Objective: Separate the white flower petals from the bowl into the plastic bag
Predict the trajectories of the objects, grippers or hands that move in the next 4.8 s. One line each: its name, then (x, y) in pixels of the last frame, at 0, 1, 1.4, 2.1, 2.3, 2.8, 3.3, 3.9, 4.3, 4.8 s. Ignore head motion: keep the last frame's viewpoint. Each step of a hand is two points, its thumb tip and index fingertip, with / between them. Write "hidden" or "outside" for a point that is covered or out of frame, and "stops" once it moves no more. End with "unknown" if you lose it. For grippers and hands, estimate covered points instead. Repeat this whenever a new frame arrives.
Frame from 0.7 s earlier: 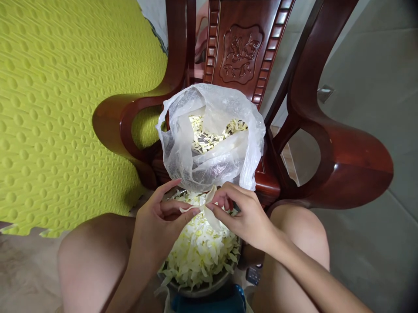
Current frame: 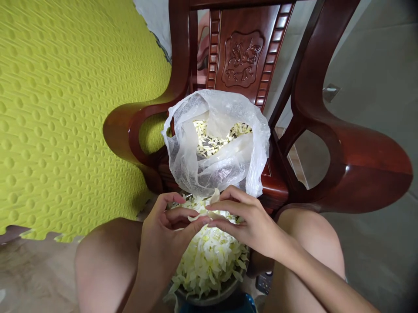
white three-petal flower piece: (205, 211) (196, 224) (197, 214) (209, 218) (197, 206) (209, 222) (221, 229) (199, 223) (200, 207) (196, 215)
left hand: (208, 215)/(183, 204) (210, 228)/(202, 212) (209, 218)/(205, 208) (206, 214)/(200, 199) (196, 208)/(194, 204) (207, 213)/(194, 189) (216, 219)/(199, 189) (218, 223)/(207, 204) (195, 206)/(188, 188) (199, 212)/(185, 193)
right hand: (211, 223)/(203, 212) (208, 223)/(201, 228) (212, 215)/(206, 220) (283, 169)/(279, 171) (239, 195)/(237, 201) (219, 225)/(210, 199) (231, 220)/(226, 206) (251, 199)/(250, 207) (253, 181)/(255, 188) (209, 217)/(206, 198)

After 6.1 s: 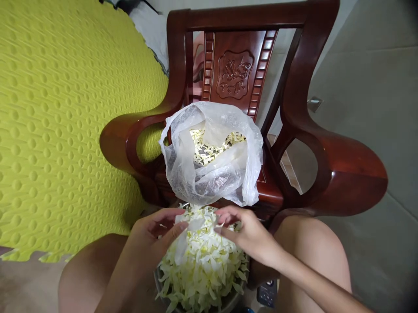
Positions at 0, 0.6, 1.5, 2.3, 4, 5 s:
white three-petal flower piece: hidden hidden (183, 227) (186, 215) (209, 211) (220, 211)
left hand: (187, 220)/(184, 210) (197, 218)/(194, 210) (176, 207)/(165, 235) (177, 213)/(172, 247) (204, 227)/(201, 248) (203, 226)/(202, 222)
right hand: (217, 227)/(217, 217) (195, 159)/(196, 155) (190, 199)/(208, 213) (183, 198)/(207, 206) unknown

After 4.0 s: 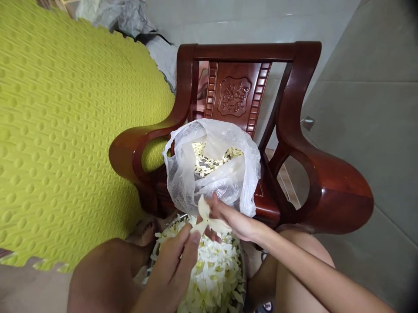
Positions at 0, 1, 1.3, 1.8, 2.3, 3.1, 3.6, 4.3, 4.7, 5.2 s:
white three-petal flower piece: (206, 221) (217, 222) (211, 224) (212, 218) (210, 208) (204, 203) (201, 205) (209, 208) (216, 204) (214, 216)
left hand: (202, 235)/(198, 256) (200, 235)/(199, 231) (198, 250)/(198, 261) (212, 226)/(191, 258) (196, 213)/(194, 234) (194, 215)/(188, 235) (203, 221)/(198, 240) (204, 228)/(196, 252) (196, 227)/(200, 236) (201, 214)/(200, 204)

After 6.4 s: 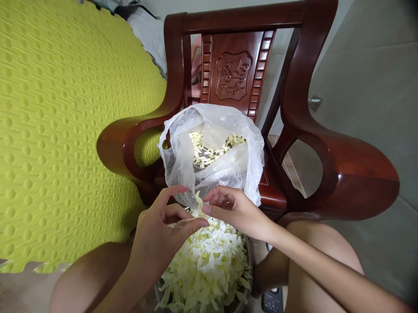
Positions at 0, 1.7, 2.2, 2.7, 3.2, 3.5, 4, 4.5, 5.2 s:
white three-petal flower piece: (198, 210) (222, 210) (233, 194) (223, 188) (217, 202) (237, 178) (218, 198) (203, 200) (222, 204)
thin white flower petal piece: hidden (153, 184) (199, 198) (208, 203) (206, 209) (195, 202) (193, 201) (195, 212) (183, 208)
left hand: (207, 216)/(186, 191) (146, 183)/(141, 183) (193, 205)/(184, 182) (204, 212)/(193, 191) (207, 217)/(201, 192) (186, 209)/(187, 198) (188, 211)/(180, 195) (203, 220)/(188, 202) (176, 206)/(176, 210)
right hand: (200, 212)/(205, 207) (232, 210)/(234, 223) (247, 202)/(225, 202) (225, 193)/(212, 197) (203, 213)/(215, 222) (235, 180)/(235, 193) (208, 208)/(208, 206) (198, 211)/(199, 216) (215, 214)/(221, 216)

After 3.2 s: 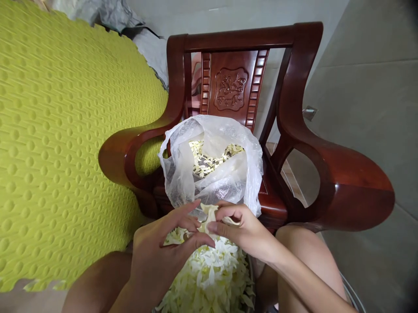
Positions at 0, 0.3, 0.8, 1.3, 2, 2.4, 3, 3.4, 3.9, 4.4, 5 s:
white three-petal flower piece: (217, 214) (236, 189) (218, 209) (203, 212) (222, 216) (214, 227) (213, 223) (216, 228) (226, 235) (221, 239) (200, 230)
thin white flower petal piece: (206, 222) (195, 214) (193, 212) (195, 224) (183, 219) hidden hidden hidden hidden hidden hidden
left hand: (208, 230)/(201, 204) (186, 222)/(187, 210) (188, 223)/(180, 206) (203, 233)/(188, 215) (176, 218)/(175, 222) (190, 221)/(191, 215) (213, 237)/(213, 237) (213, 242)/(206, 256) (217, 243)/(212, 254) (211, 242)/(208, 249) (199, 225)/(199, 224)
right hand: (204, 226)/(215, 235) (235, 191)/(234, 204) (208, 220)/(208, 217) (198, 223)/(199, 229) (215, 226)/(220, 228) (216, 222)/(209, 225) (220, 223)/(225, 224) (223, 231)/(214, 227) (224, 222)/(240, 216) (215, 226)/(243, 212) (199, 230)/(202, 219)

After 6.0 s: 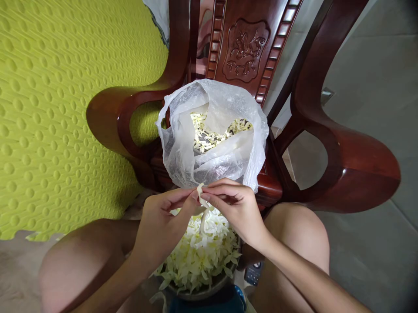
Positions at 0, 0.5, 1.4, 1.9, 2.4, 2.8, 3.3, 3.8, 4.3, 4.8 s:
white three-petal flower piece: (202, 198) (202, 195) (199, 189) (197, 192) (199, 194) (202, 196) (203, 201) (204, 202) (195, 195) (196, 191)
left hand: (201, 194)/(208, 193) (201, 193)/(208, 191) (204, 191)/(203, 187) (198, 192)/(199, 188) (199, 194)/(202, 194) (205, 196)/(203, 189) (202, 199)/(207, 197) (200, 202)/(208, 199) (193, 197)/(195, 197) (195, 195)/(201, 194)
right hand: (202, 197)/(200, 194) (203, 197)/(199, 193) (205, 191)/(195, 190) (203, 194)/(194, 191) (205, 195)/(195, 195) (202, 195)/(203, 185) (203, 193)/(203, 192) (203, 193)/(201, 194) (197, 197)/(193, 197) (201, 196)/(191, 192)

